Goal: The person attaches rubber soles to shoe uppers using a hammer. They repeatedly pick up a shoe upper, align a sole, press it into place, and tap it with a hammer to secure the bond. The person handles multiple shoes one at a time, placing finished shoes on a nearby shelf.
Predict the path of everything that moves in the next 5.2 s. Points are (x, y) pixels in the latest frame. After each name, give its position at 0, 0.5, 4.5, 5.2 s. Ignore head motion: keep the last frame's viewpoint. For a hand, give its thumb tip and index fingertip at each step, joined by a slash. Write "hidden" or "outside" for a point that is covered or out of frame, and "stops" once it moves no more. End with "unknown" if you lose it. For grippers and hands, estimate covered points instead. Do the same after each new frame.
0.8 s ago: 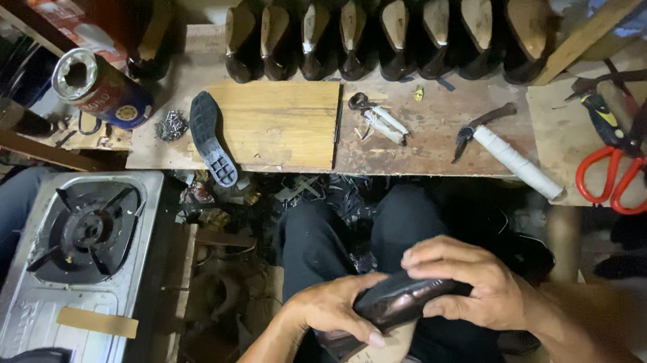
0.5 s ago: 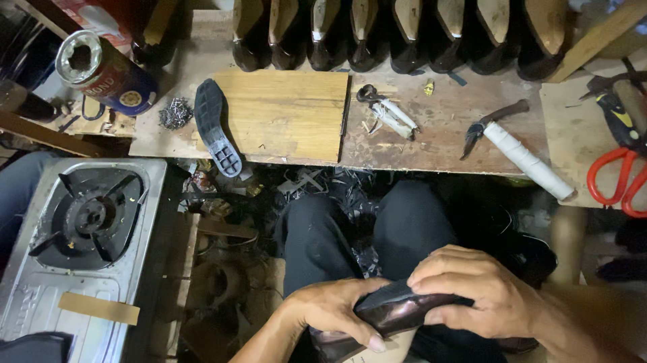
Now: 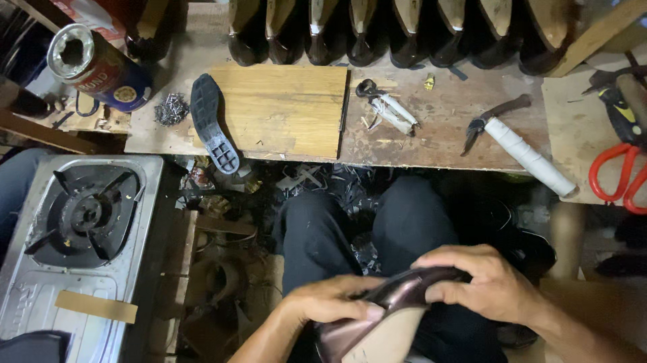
glossy brown shoe with black sole: (382, 313) (374, 267) (209, 9) (209, 9)
brown shoe upper with tan underside: hidden hidden (165, 46) (362, 256)
left hand: (374, 321)/(398, 287) (321, 261)/(349, 250) (182, 94)/(152, 72) (326, 256)/(326, 217)
right hand: (431, 295)/(420, 264) (453, 212)/(420, 220) (377, 213)/(384, 186) (378, 265)/(379, 223)

